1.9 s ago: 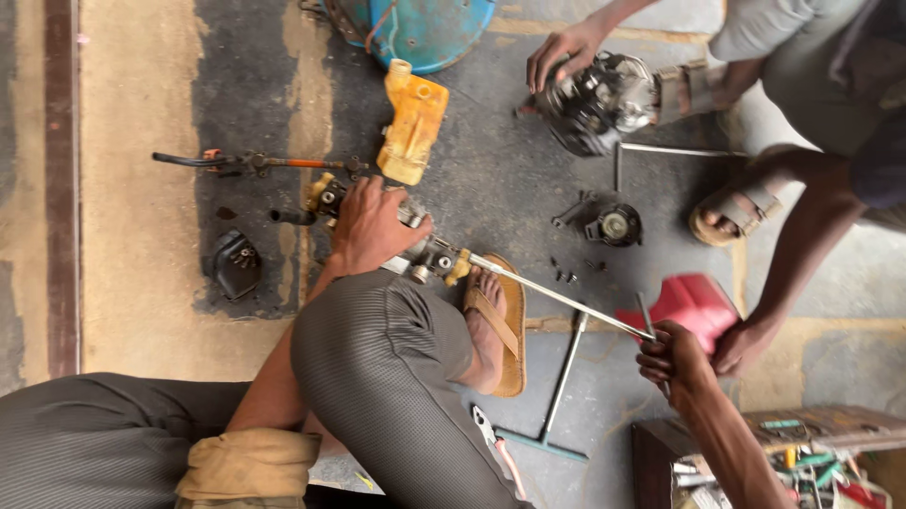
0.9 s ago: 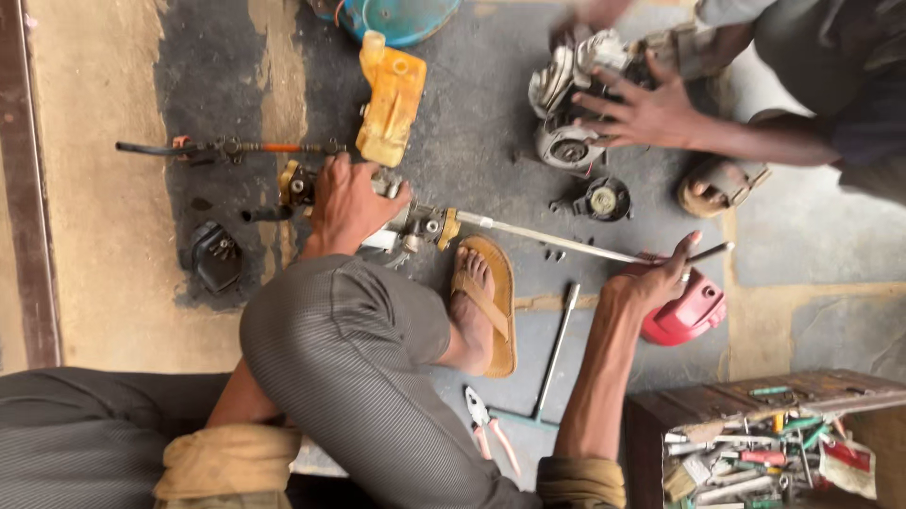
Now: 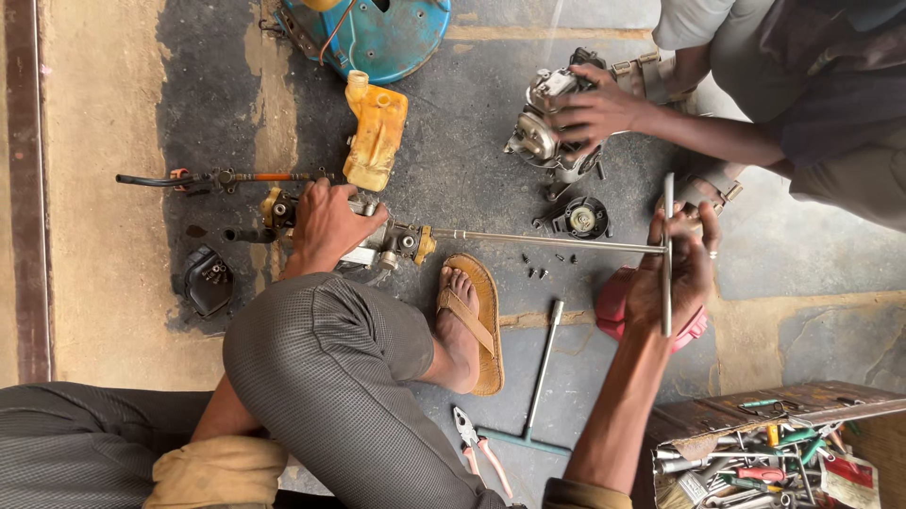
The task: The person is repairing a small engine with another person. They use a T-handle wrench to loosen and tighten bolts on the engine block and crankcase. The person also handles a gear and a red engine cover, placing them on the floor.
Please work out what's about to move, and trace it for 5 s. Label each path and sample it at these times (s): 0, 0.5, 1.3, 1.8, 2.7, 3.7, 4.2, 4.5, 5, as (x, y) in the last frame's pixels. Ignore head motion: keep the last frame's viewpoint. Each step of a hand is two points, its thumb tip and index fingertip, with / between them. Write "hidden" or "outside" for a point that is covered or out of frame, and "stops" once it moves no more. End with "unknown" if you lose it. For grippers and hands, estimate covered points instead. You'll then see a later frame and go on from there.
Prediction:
long steel T-handle socket wrench: (559, 242) (545, 250) (545, 258) (543, 259) (553, 241) (553, 250) (548, 255) (559, 245) (556, 251)
right hand: (682, 235)/(710, 209) (638, 249)/(624, 244) (657, 256)/(641, 254) (652, 254)/(645, 270) (658, 259)/(639, 265) (626, 249)/(624, 254) (633, 247)/(624, 270) (635, 255)/(630, 253) (634, 250)/(630, 260)

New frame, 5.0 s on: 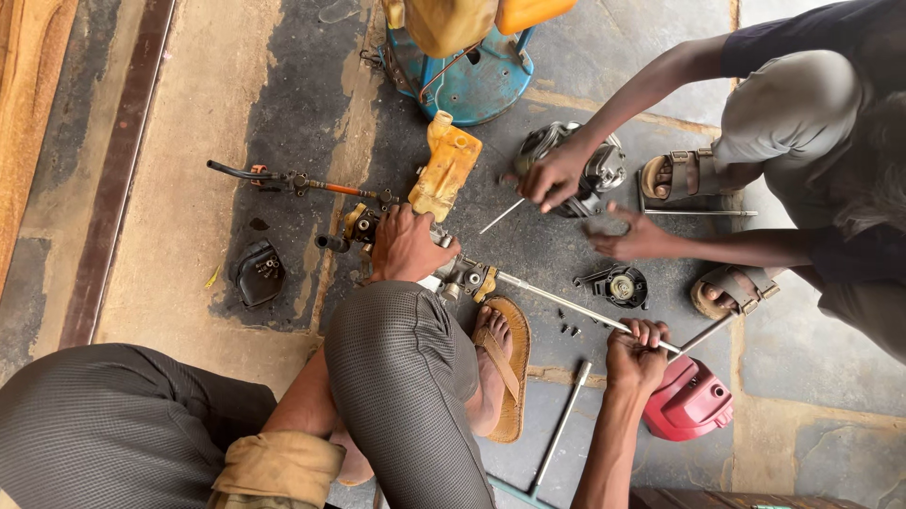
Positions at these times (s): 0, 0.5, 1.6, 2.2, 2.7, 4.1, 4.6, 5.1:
long steel T-handle socket wrench: (595, 314) (594, 319) (596, 320) (594, 314) (586, 323) (590, 336) (587, 336) (592, 331)
left hand: (456, 246)/(427, 225) (458, 246)/(428, 227) (457, 244)/(427, 223) (455, 244)/(424, 227) (458, 245)/(427, 220) (458, 256)/(444, 203) (495, 198)/(533, 181) (465, 225)/(474, 208)
right hand: (670, 328)/(667, 337) (676, 333)/(671, 351) (666, 343)/(667, 343) (706, 366)/(667, 320) (641, 345)/(638, 351) (690, 389)/(630, 337) (685, 395)/(630, 363) (689, 402)/(649, 347)

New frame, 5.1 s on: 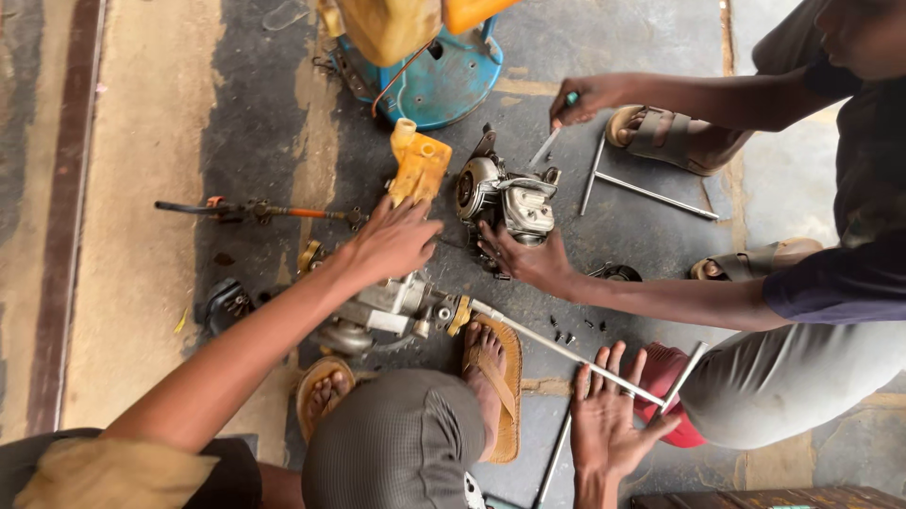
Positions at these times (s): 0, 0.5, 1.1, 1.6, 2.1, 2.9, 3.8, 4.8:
long steel T-handle socket wrench: (573, 356) (571, 371) (569, 386) (561, 386) (561, 391) (577, 447) (501, 482) (501, 482)
left hand: (429, 247)/(437, 225) (416, 262)/(400, 252) (417, 278)/(412, 260) (418, 278)/(412, 262) stops
right hand: (687, 421)/(640, 359) (637, 377)/(635, 378) (681, 431)/(633, 365) (629, 392)/(629, 391) (656, 402)/(639, 385) (643, 485)/(634, 494) (487, 333)/(475, 340) (484, 342)/(476, 340)

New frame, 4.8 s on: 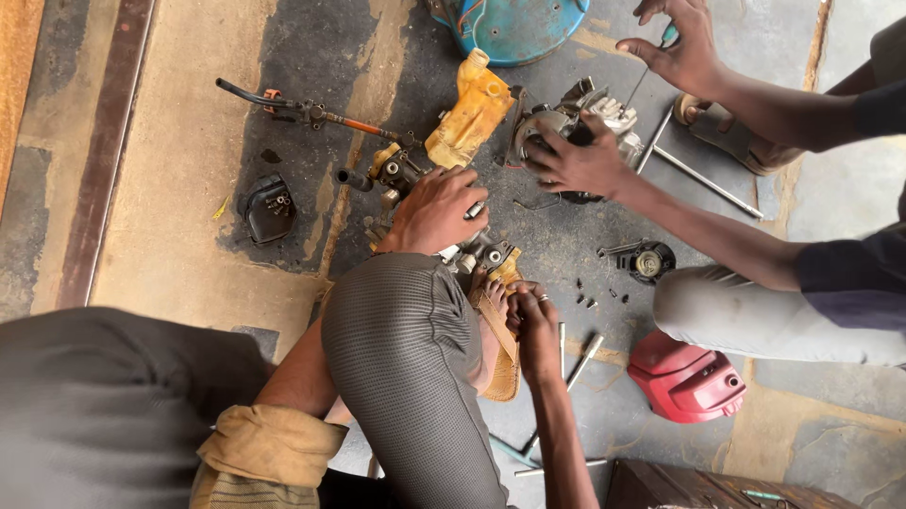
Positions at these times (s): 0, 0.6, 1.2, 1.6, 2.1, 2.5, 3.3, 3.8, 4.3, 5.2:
long steel T-handle socket wrench: (562, 370) (562, 370) (562, 370) (562, 370) (562, 370) (607, 402) (629, 378) (628, 362) (647, 369) (691, 389)
long steel bolt: (512, 291) (520, 262) (340, 225) (273, 211) (284, 219) (300, 230) stops
left hand: (480, 218)/(475, 203) (513, 208)/(509, 195) (276, 233)/(275, 229) (281, 220)/(277, 217) (266, 156)/(261, 143) (482, 203)/(472, 181) (492, 222)/(475, 186) (489, 222)/(473, 187) (481, 216)/(464, 199) (478, 215)/(460, 202)
right hand: (524, 291)/(516, 287) (523, 252)/(534, 235) (551, 88)/(518, 90) (547, 103)/(518, 106) (552, 441)/(565, 429) (573, 446)/(577, 436) (604, 450)/(594, 438) (605, 428)/(595, 420) (631, 399)/(649, 424) (597, 416)/(603, 389)

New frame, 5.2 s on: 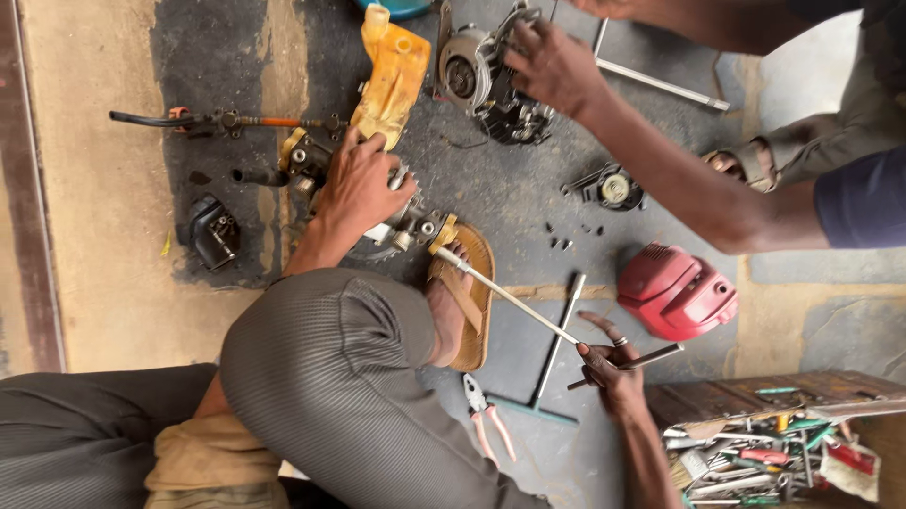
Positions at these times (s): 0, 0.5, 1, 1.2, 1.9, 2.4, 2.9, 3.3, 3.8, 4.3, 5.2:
metal pump assembly with gear and brass fittings: (361, 198) (356, 198) (363, 188) (364, 193) (361, 183) (362, 184) (362, 178) (354, 187) stops
left hand: (410, 181)/(390, 172) (407, 181)/(385, 169) (411, 180)/(390, 168) (409, 181)/(389, 169) (411, 176)/(389, 166) (415, 175)/(393, 160) (416, 173)/(393, 158) (456, 187)/(463, 148) (579, 375)/(581, 366) (575, 379)/(570, 365) (554, 372)/(558, 361)
right hand: (579, 350)/(581, 322) (593, 366)/(577, 330) (630, 354)/(632, 329) (607, 336)/(600, 332) (573, 374)/(563, 344) (595, 384)/(592, 327) (561, 372)/(559, 367) (587, 363)/(589, 351) (590, 392)/(602, 363) (622, 382)/(606, 370) (612, 391)/(573, 399)

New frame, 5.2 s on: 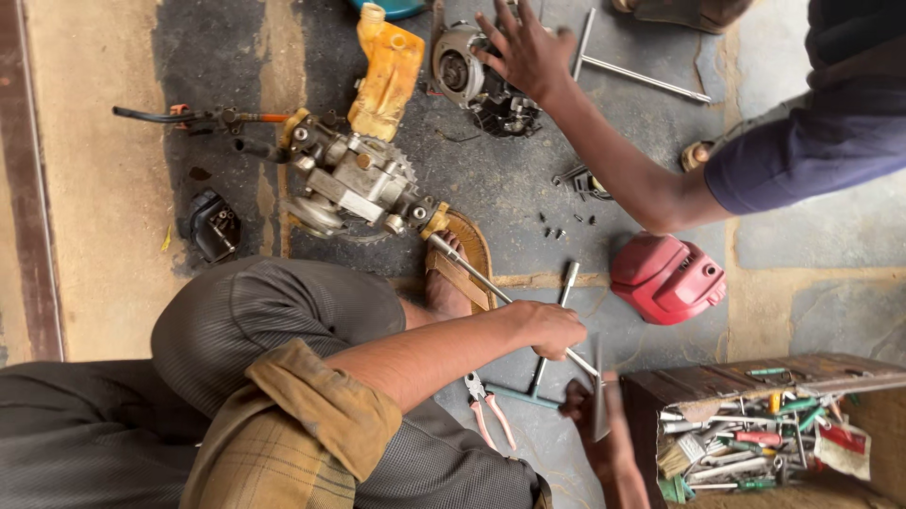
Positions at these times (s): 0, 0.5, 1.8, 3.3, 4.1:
left hand: (556, 359)/(559, 348) (548, 344)/(553, 340) (540, 339)/(546, 334) stops
right hand: (613, 377)/(576, 387) (610, 379)/(579, 379) (634, 394)/(638, 407) (610, 380)/(606, 359) (616, 391)/(628, 376)

